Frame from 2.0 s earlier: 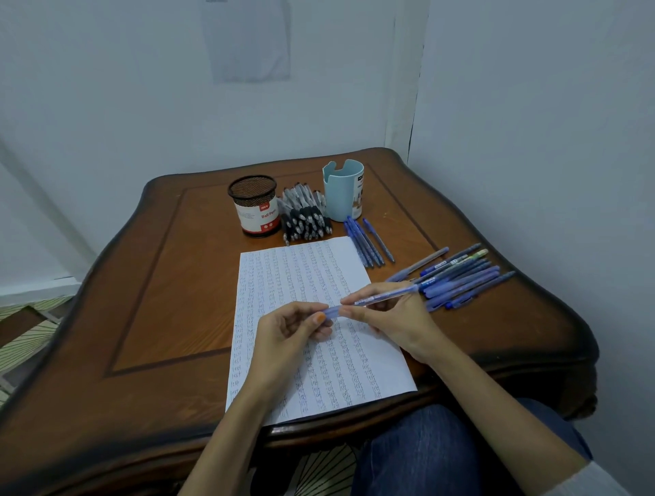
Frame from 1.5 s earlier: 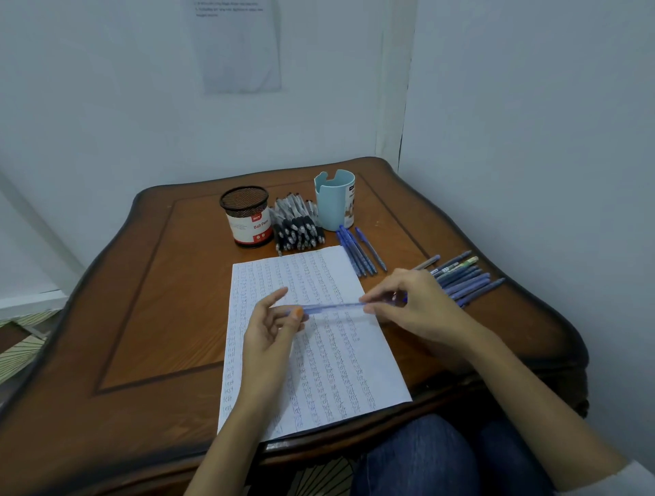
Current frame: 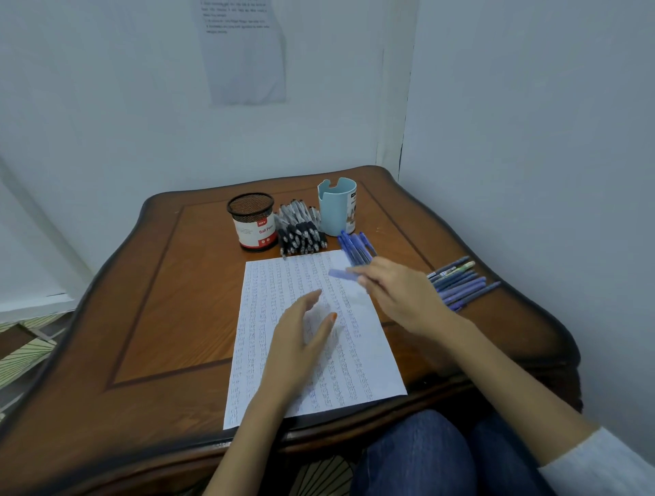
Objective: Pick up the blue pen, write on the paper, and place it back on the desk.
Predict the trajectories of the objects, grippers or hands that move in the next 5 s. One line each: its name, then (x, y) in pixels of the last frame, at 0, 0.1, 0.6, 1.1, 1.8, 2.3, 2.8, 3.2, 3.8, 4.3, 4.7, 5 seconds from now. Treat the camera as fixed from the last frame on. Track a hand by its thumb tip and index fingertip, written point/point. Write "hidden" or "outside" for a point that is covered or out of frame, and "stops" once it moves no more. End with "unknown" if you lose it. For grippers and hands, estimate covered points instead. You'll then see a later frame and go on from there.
translucent blue ballpoint pen: (360, 277) (356, 297) (353, 323) (386, 313) (410, 297) (393, 296) (388, 299) (388, 299) (393, 297) (406, 291) (395, 292) (383, 296)
translucent blue pen cap: (341, 274) (332, 293) (323, 316) (319, 311) (323, 317) (325, 319) (325, 319) (326, 320) (326, 320) (325, 321) (325, 314) (324, 311)
left hand: (336, 315)/(324, 289) (331, 311)/(324, 286) (319, 314)/(329, 314) (316, 311)/(320, 309) (319, 313)/(322, 311) (322, 315)/(325, 313) (323, 316)/(325, 313) (323, 317)/(326, 315) (323, 316)/(326, 314) (323, 315)/(326, 316) (320, 311)/(325, 310) (316, 311)/(322, 309)
right hand: (357, 274)/(344, 263) (348, 291)/(336, 280) (332, 318)/(325, 312) (374, 312)/(353, 312) (374, 273)/(375, 300) (366, 297)/(385, 317) (363, 308)/(376, 318) (364, 309)/(374, 319) (366, 307)/(377, 317) (368, 287)/(382, 306) (374, 282)/(371, 298) (360, 289)/(361, 304)

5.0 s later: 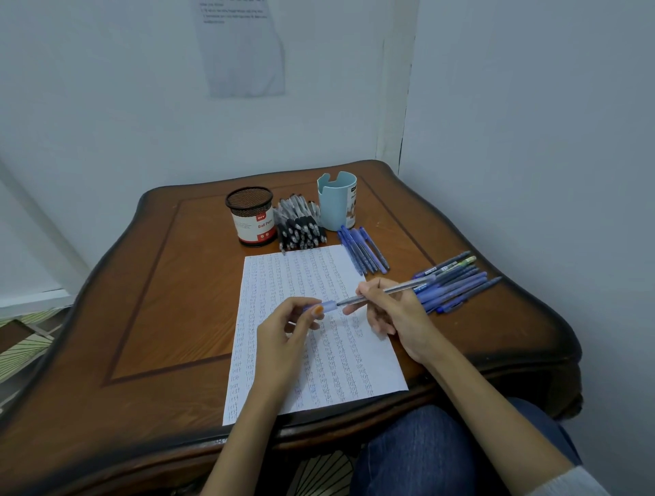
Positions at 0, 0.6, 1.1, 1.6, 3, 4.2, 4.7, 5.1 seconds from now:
translucent blue ballpoint pen: (384, 291) (370, 306) (371, 304) (370, 306) (377, 246) hidden hidden hidden
blue retractable pen: (442, 264) (442, 264) (442, 264) (442, 264) (442, 264) (386, 249) (379, 298) (407, 285)
left hand: (317, 306)/(322, 304) (316, 307)/(323, 305) (317, 310)/(325, 307) (320, 311)/(328, 308) (333, 320)/(331, 308) stops
right hand: (361, 284)/(361, 299) (352, 298)/(347, 305) (347, 307)/(343, 303) (344, 310)/(340, 305) (418, 257)/(407, 256) (371, 232)/(365, 191) (366, 271)/(365, 246) (396, 260)/(367, 269)

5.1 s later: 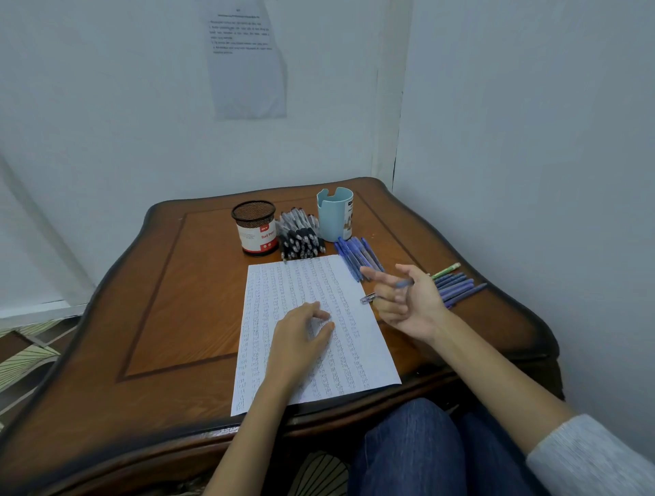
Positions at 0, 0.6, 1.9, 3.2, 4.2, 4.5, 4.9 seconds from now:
blue retractable pen: (399, 285) (388, 295) (387, 297) (380, 296) (370, 246) (351, 257) (337, 274)
right hand: (389, 266)/(363, 274) (364, 302)/(381, 318) (365, 310)/(379, 317) (367, 282)/(365, 280) (370, 258)/(373, 247) (376, 249)/(375, 250) (374, 293)/(367, 289)

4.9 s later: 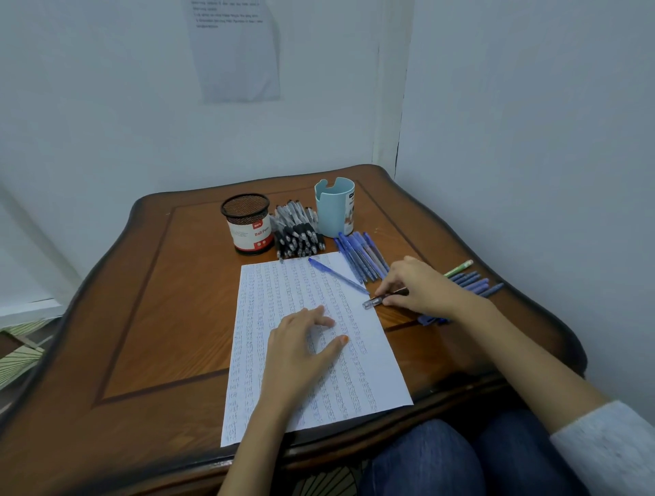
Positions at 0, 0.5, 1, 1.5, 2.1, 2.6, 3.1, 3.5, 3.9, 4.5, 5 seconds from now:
blue retractable pen: (338, 276) (339, 277) (342, 263) hidden hidden hidden hidden hidden hidden hidden hidden
clear pen with white end: (395, 294) (396, 282) (398, 285) (383, 288) (384, 343) (432, 280) (405, 307) (400, 313) stops
clear pen cap: (372, 303) (358, 267) (363, 272) (343, 271) (333, 329) (324, 322) (326, 327) stops
left hand: (346, 335)/(336, 323) (342, 336)/(331, 315) (340, 334)/(331, 314) (335, 322)/(322, 298) (320, 321)/(327, 316) (309, 319)/(314, 314) (315, 322)/(318, 318) stops
right hand: (379, 297)/(371, 291) (362, 272)/(359, 265) (360, 274)/(365, 278) (353, 267)/(346, 265) (337, 329)/(333, 312) (388, 291)/(376, 286) (363, 300)/(384, 323) (373, 319)/(391, 332) stops

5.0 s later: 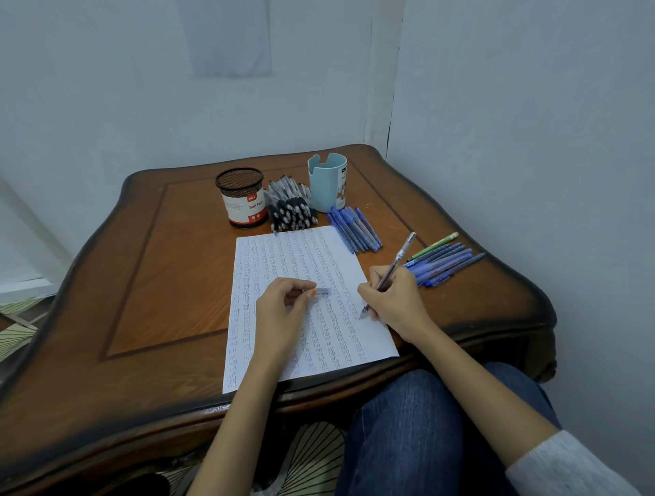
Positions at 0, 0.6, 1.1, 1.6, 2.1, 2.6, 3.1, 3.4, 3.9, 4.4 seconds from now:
clear pen with white end: (389, 273) (420, 264) (384, 267) (371, 273) (368, 274) (342, 287) (367, 222) (368, 223) (391, 228) (391, 228)
clear pen cap: (321, 291) (325, 289) (327, 284) (331, 284) (331, 284) (312, 276) (353, 207) (360, 209) (390, 213) (390, 213)
green pen: (434, 245) (434, 245) (434, 245) (434, 245) (434, 245) (434, 245) (434, 245) (434, 245) (439, 243) (413, 230)
left hand: (310, 289)/(314, 285) (311, 287)/(315, 280) (309, 285)/(313, 280) (316, 288)/(320, 282) (316, 288)/(320, 281) (305, 278)/(306, 260) (328, 292)/(321, 276) (328, 292)/(320, 275) (332, 292)/(325, 275) (339, 294)/(331, 276)
right hand: (364, 286)/(382, 293) (396, 246)/(393, 270) (369, 258)/(367, 271) (360, 268)/(349, 274) (353, 272)/(342, 273) (357, 299)/(354, 289) (371, 227)/(374, 225) (368, 225)/(370, 223) (403, 262)/(391, 252) (387, 263)/(383, 264)

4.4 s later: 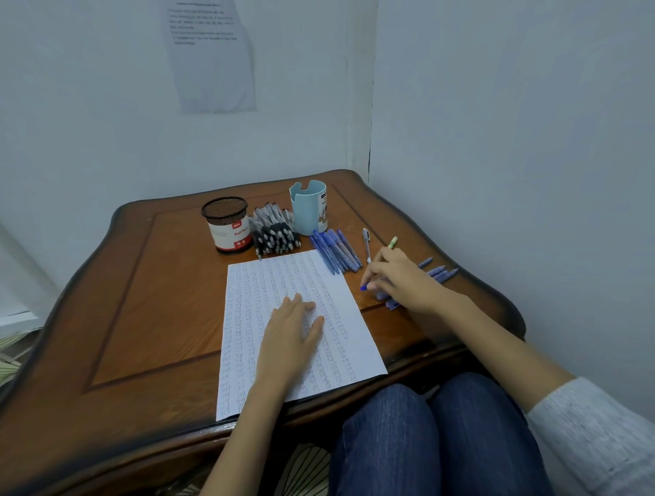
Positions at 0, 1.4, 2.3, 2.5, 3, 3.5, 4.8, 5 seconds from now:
bright blue retractable pen: (389, 284) (386, 285) (376, 288) (377, 287) (378, 287) (380, 287) (363, 270) (361, 251)
left hand: (320, 314)/(313, 296) (322, 311)/(311, 291) (336, 315)/(312, 288) (336, 315)/(312, 288) (336, 316)/(312, 289) (336, 316)/(313, 289) (335, 314)/(315, 294) (330, 303)/(314, 295)
right hand: (365, 282)/(361, 284) (353, 274)/(349, 293) (357, 296)/(373, 303) (358, 296)/(374, 304) (359, 293)/(375, 303) (360, 293)/(374, 302) (359, 281)/(355, 257) (358, 259)/(360, 241)

